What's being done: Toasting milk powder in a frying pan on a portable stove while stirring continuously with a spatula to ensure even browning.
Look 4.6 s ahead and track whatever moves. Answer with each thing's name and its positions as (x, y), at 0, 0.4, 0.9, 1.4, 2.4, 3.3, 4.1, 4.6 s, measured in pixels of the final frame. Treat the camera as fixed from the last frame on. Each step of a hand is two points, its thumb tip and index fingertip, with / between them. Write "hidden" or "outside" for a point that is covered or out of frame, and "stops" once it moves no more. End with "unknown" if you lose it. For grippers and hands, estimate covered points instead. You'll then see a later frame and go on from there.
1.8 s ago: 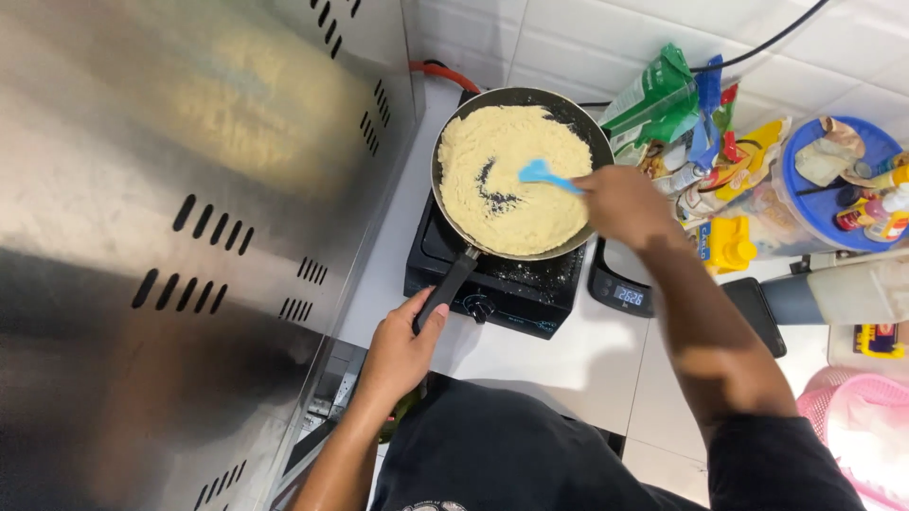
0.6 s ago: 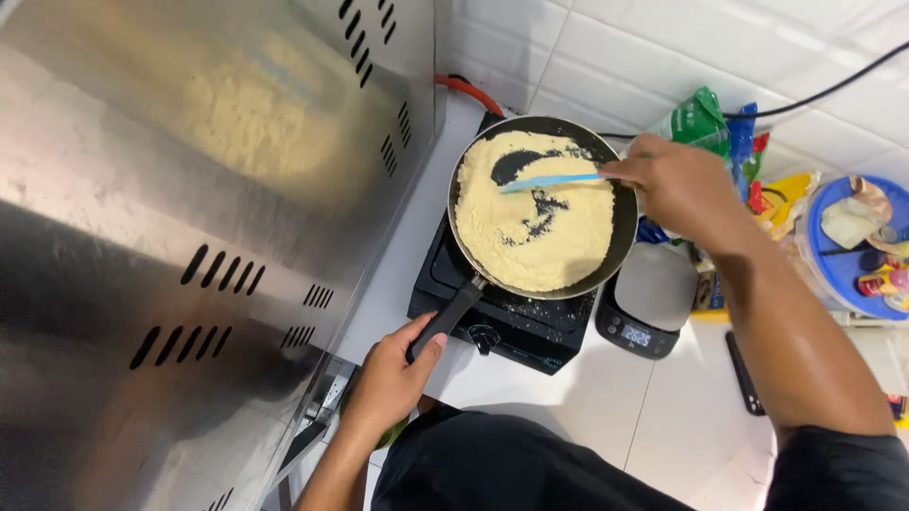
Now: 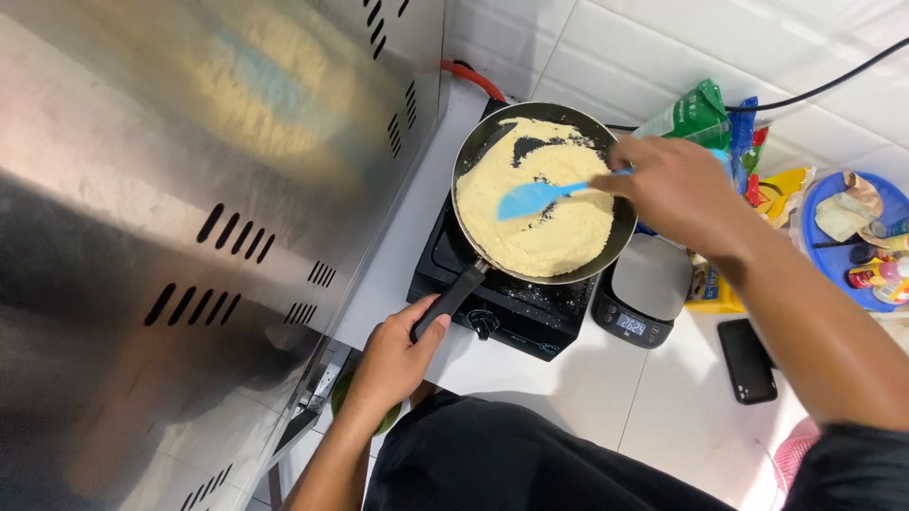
blue silicone spatula: (555, 193) (556, 168) (562, 178) (557, 207) (553, 235) (600, 185) (589, 131) (567, 232)
right hand: (625, 183)/(606, 190) (614, 187)/(593, 184) (612, 213)/(610, 203) (609, 250)/(596, 250) (599, 257)/(588, 256) (640, 218)/(627, 218) (662, 158)/(638, 143) (625, 286)/(618, 282)

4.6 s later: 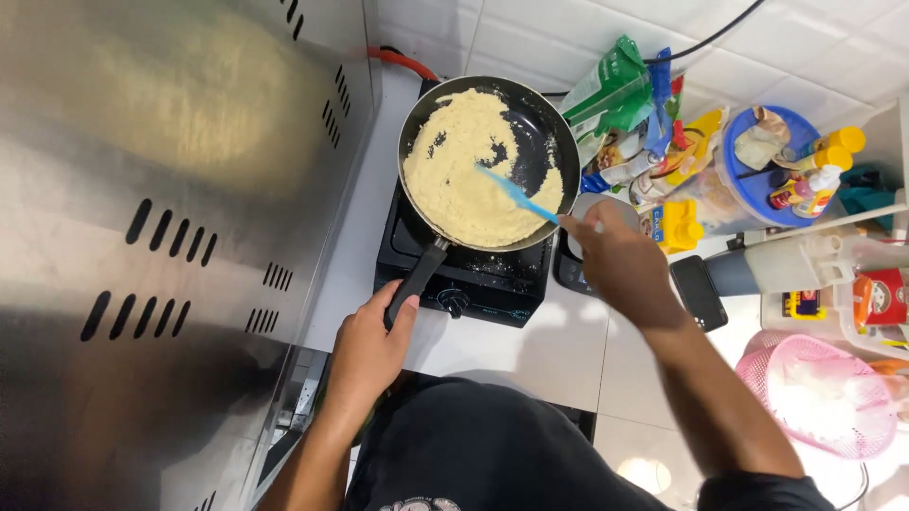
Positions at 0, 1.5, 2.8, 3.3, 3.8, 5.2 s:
blue silicone spatula: (520, 197) (635, 194) (659, 204) (568, 136) (523, 193) (484, 186)
left hand: (415, 298)/(404, 289) (449, 346)/(448, 340) (455, 342)/(456, 335) (444, 333)/(448, 322) (439, 318)/(443, 311) (427, 305)/(411, 283)
right hand: (582, 239)/(575, 236) (678, 259)/(677, 232) (697, 276)/(694, 252) (623, 187)/(600, 167) (600, 233)/(569, 215) (522, 209)/(525, 224)

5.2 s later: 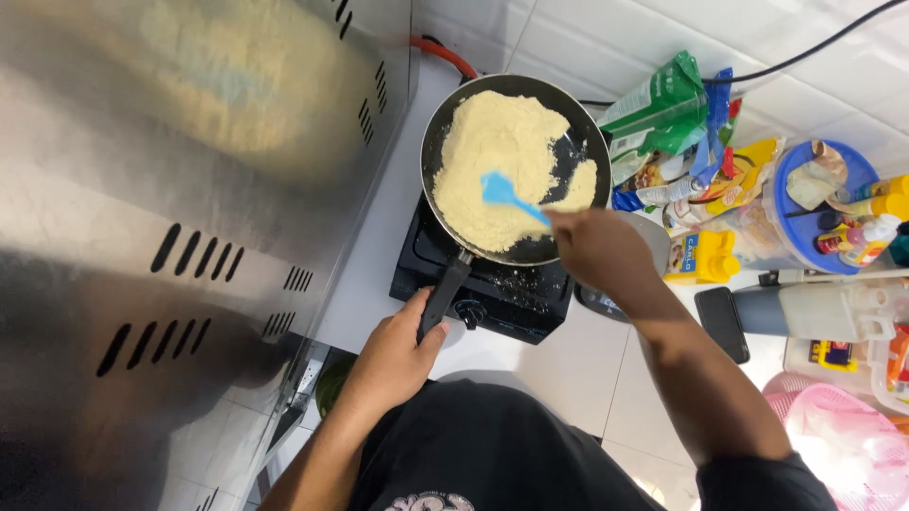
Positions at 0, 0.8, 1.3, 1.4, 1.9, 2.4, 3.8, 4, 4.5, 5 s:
blue silicone spatula: (517, 202) (541, 201) (532, 177) (549, 166) (528, 184) (533, 160) (565, 222) (552, 218) (586, 162) (571, 227)
left hand: (445, 323)/(431, 295) (440, 322)/(427, 292) (435, 319)/(423, 292) (432, 320)/(424, 290) (431, 316)/(435, 315) (432, 319)/(423, 292) (434, 327)/(427, 302) (429, 332)/(426, 310) (427, 325)/(430, 296) (431, 328)/(419, 300)
right hand: (554, 230)/(554, 245) (605, 211)/(615, 226) (586, 194)/(560, 181) (617, 183)/(591, 169) (629, 194)/(574, 185) (598, 189)/(577, 188) (618, 261)/(602, 255) (609, 248)/(586, 242) (644, 199)/(614, 187) (611, 256)/(619, 273)

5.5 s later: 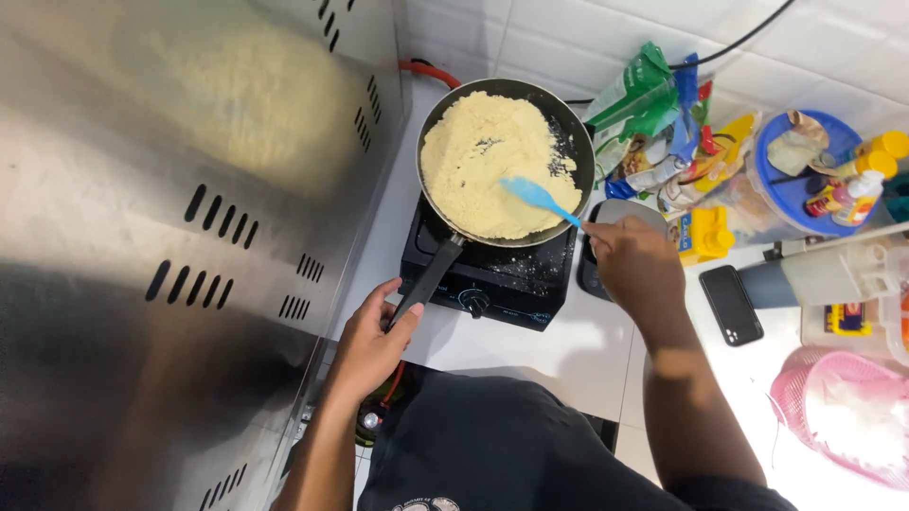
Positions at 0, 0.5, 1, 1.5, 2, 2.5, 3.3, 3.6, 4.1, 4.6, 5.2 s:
blue silicone spatula: (543, 200) (567, 180) (584, 173) (588, 191) (524, 186) (539, 200) (543, 187) (575, 129) (574, 127) (541, 187) (514, 163)
right hand: (595, 234)/(588, 233) (611, 234)/(601, 216) (636, 234)/(623, 212) (630, 244)/(620, 219) (575, 213)/(573, 213) (596, 215)/(583, 220) (599, 211)/(582, 205) (623, 171)/(610, 162) (631, 171)/(609, 156) (598, 231)/(588, 228) (560, 186)/(544, 185)

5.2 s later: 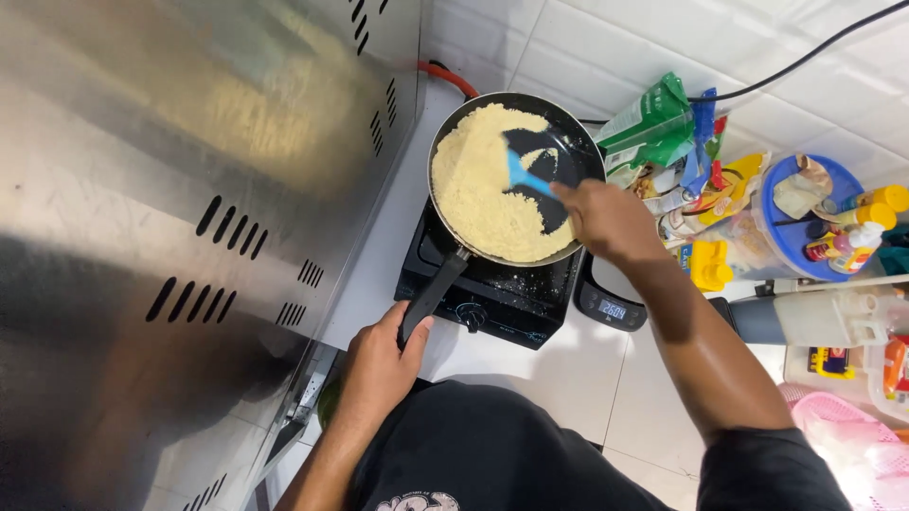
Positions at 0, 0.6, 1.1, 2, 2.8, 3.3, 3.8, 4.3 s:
blue silicone spatula: (528, 179) (534, 195) (534, 128) (589, 214) (548, 184) (569, 205) (560, 199) (541, 219)
left hand: (424, 322)/(408, 310) (428, 322)/(412, 309) (429, 323)/(414, 310) (429, 320)/(419, 321) (430, 323)/(410, 307) (429, 333)/(397, 301) outside/(621, 386) outside
right hand: (574, 207)/(556, 203) (597, 227)/(581, 226) (589, 165)/(568, 150) (670, 232)/(640, 219) (598, 221)/(580, 203) (611, 238)/(584, 221) (602, 258)/(576, 236) (591, 262)/(579, 258)

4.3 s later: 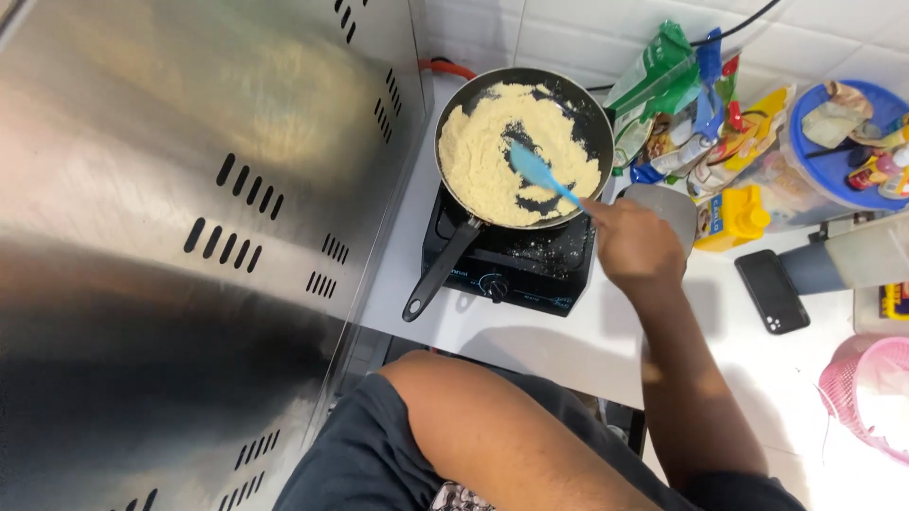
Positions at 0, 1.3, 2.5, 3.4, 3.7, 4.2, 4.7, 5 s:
blue silicone spatula: (545, 177) (489, 165) (551, 155) (549, 167) (543, 184) (548, 164) (558, 176) (559, 147)
left hand: (668, 483)/(739, 429) (432, 304)/(402, 266) (440, 290)/(432, 264) (442, 292)/(422, 263) (440, 295)/(418, 267) (443, 297)/(421, 269) (439, 297)/(422, 270) (437, 291)/(425, 276)
right hand: (599, 211)/(588, 211) (568, 198)/(529, 176) (595, 189)/(579, 180) (596, 195)/(573, 186) (587, 203)/(573, 194) (597, 193)/(569, 183) (623, 195)/(581, 183) (626, 202)/(597, 182)

